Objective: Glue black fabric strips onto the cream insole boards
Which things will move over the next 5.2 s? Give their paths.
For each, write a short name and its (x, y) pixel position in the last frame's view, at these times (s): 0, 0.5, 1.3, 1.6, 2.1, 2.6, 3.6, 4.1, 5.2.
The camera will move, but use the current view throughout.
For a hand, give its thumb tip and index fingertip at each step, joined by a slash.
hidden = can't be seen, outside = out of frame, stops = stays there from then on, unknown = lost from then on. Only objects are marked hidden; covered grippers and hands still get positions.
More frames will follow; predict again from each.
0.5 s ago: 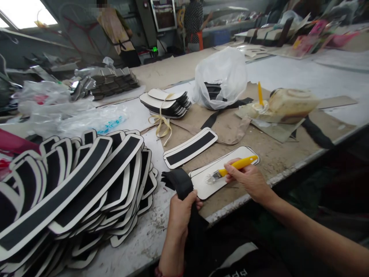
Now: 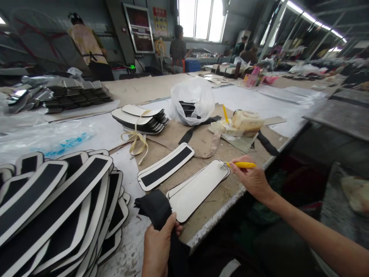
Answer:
yellow-handled glue brush: (240, 165) (211, 206) (239, 174) (227, 191) (181, 221) (189, 204) (223, 175) (193, 191) (186, 190)
bunch of black fabric strips: (163, 222) (161, 218) (163, 219) (158, 223) (158, 248) (167, 246) (144, 270) (157, 226) (159, 214)
black fabric strip: hidden hidden hidden hidden hidden (173, 216) (218, 183) (206, 195) (205, 191)
left hand: (177, 211)/(176, 221) (177, 210)/(176, 220) (177, 212)/(175, 221) (172, 212)/(172, 223) (179, 239)/(180, 244) (185, 237)/(182, 234) (162, 242)/(160, 244) (173, 211)/(174, 216) (174, 201)/(174, 211)
right hand: (232, 164)/(232, 165) (204, 205)/(203, 207) (232, 174)/(230, 173) (219, 191)/(217, 191) (159, 235)/(169, 232) (174, 209)/(182, 216) (207, 181)/(212, 183) (190, 203)/(197, 200) (184, 198)/(186, 196)

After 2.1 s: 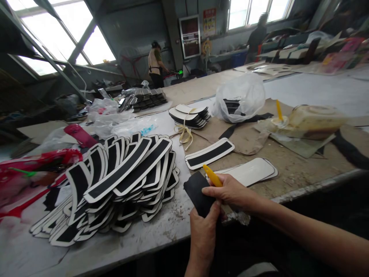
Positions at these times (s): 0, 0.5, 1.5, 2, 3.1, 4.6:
yellow-handled glue brush: (220, 187) (227, 180) (264, 162) (230, 176) (223, 176) (268, 167)
bunch of black fabric strips: (202, 200) (206, 204) (192, 209) (199, 192) (200, 185) (198, 189)
cream insole board: (244, 174) (244, 174) (244, 174) (244, 174) (244, 174) (237, 182)
black fabric strip: hidden (213, 185) (258, 169) (243, 182) (243, 181) (237, 183)
left hand: (217, 199)/(217, 205) (222, 202)/(219, 202) (205, 198)/(202, 201) (211, 185)/(211, 191) (213, 180)/(212, 187) (212, 187)/(210, 191)
right hand: (204, 190)/(210, 192) (215, 180)/(220, 187) (246, 164)/(251, 169) (226, 184)/(234, 185) (221, 181)/(223, 181) (259, 168)/(263, 171)

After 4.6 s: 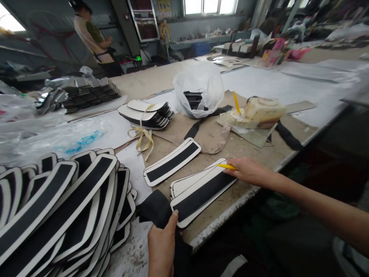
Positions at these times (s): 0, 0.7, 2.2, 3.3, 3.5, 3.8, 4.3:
yellow-handled glue brush: (232, 168) (230, 169) (250, 178) (255, 186) (253, 184) (249, 182) (248, 179)
bunch of black fabric strips: (160, 219) (160, 218) (151, 245) (149, 249) (148, 251) (149, 248) (147, 240)
cream insole board: (205, 194) (203, 195) (206, 203) (208, 210) (206, 209) (207, 205) (201, 206)
black fabric strip: (205, 195) (203, 195) (206, 206) (208, 212) (206, 212) (207, 208) (201, 207)
left hand: (177, 210)/(176, 214) (179, 208)/(173, 215) (166, 231)/(161, 221) (163, 238)/(156, 225) (162, 236)/(154, 224) (162, 234)/(155, 221) (160, 226)/(155, 228)
right hand: (225, 171)/(229, 172) (222, 170)/(227, 170) (229, 179)/(241, 184) (236, 182)/(234, 187) (233, 183)/(234, 186) (233, 179)/(233, 184) (228, 178)/(235, 184)

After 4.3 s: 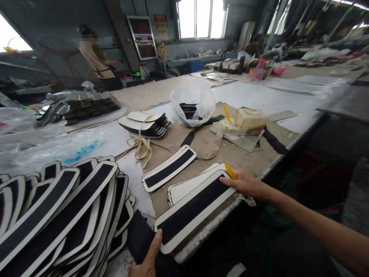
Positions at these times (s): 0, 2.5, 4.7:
yellow-handled glue brush: (236, 179) (227, 171) (217, 151)
bunch of black fabric strips: (144, 245) (138, 240) (154, 202)
cream insole board: (196, 209) (195, 197) (169, 173)
black fabric strip: (196, 209) (195, 197) (169, 173)
left hand: (157, 230)/(152, 233) (151, 222)/(145, 214) (172, 198)/(170, 206)
right hand: (219, 179)/(227, 185) (212, 173)/(222, 181) (210, 142)/(211, 154)

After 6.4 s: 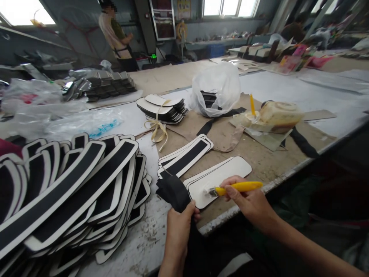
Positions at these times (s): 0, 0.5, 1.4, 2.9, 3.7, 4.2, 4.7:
yellow-handled glue brush: (233, 189) (223, 185) (285, 166) (222, 181) (205, 181) stops
bunch of black fabric strips: (178, 198) (177, 197) (168, 210) (173, 209) (174, 202) stops
black fabric strip: hidden hidden hidden (236, 195) (221, 188) stops
left hand: (195, 200)/(196, 208) (195, 199)/(195, 207) (183, 201)/(187, 216) (192, 200)/(187, 202) (192, 199)/(189, 201) (191, 200)/(190, 201) (192, 201)/(193, 202)
right hand: (226, 186)/(223, 188) (219, 181)/(218, 184) (266, 165)/(259, 166) (216, 191)/(224, 194) (202, 190)/(207, 190) stops

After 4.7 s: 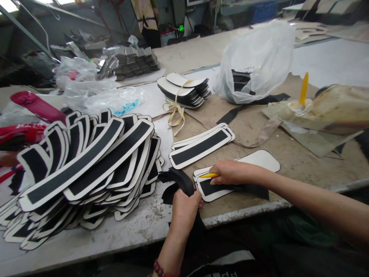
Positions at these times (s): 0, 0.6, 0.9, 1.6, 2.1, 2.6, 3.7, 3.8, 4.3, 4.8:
yellow-handled glue brush: (216, 175) (215, 176) (215, 176) (266, 155) (263, 156) (270, 153) (307, 164) (304, 170) (290, 181) (280, 166)
bunch of black fabric strips: (182, 187) (182, 186) (182, 186) (184, 187) (185, 185) (182, 185) (173, 196) (171, 199) (161, 201) (160, 192)
cream insole board: (239, 175) (239, 175) (239, 175) (232, 178) (227, 179) (229, 179) (237, 180) (234, 183) (221, 187) (216, 178)
black fabric strip: (235, 188) (235, 188) (236, 188) (233, 179) (229, 178) (231, 179) (238, 182) (234, 185) (221, 189) (215, 179)
left hand: (200, 191)/(201, 192) (203, 187)/(201, 192) (203, 188)/(201, 194) (204, 186)/(202, 197) (205, 185)/(202, 195) (202, 185)/(198, 196) (190, 193)/(188, 194) (187, 196)/(186, 194) (176, 196)/(174, 187) (172, 183)/(172, 177)
right hand: (212, 183)/(216, 183) (215, 185)/(216, 183) (213, 185)/(215, 182) (259, 161)/(263, 161) (255, 163)/(258, 161) (262, 158)/(267, 153) (279, 161)/(283, 167) (275, 164)/(281, 171) (265, 172)/(269, 178) (258, 159)/(263, 166)

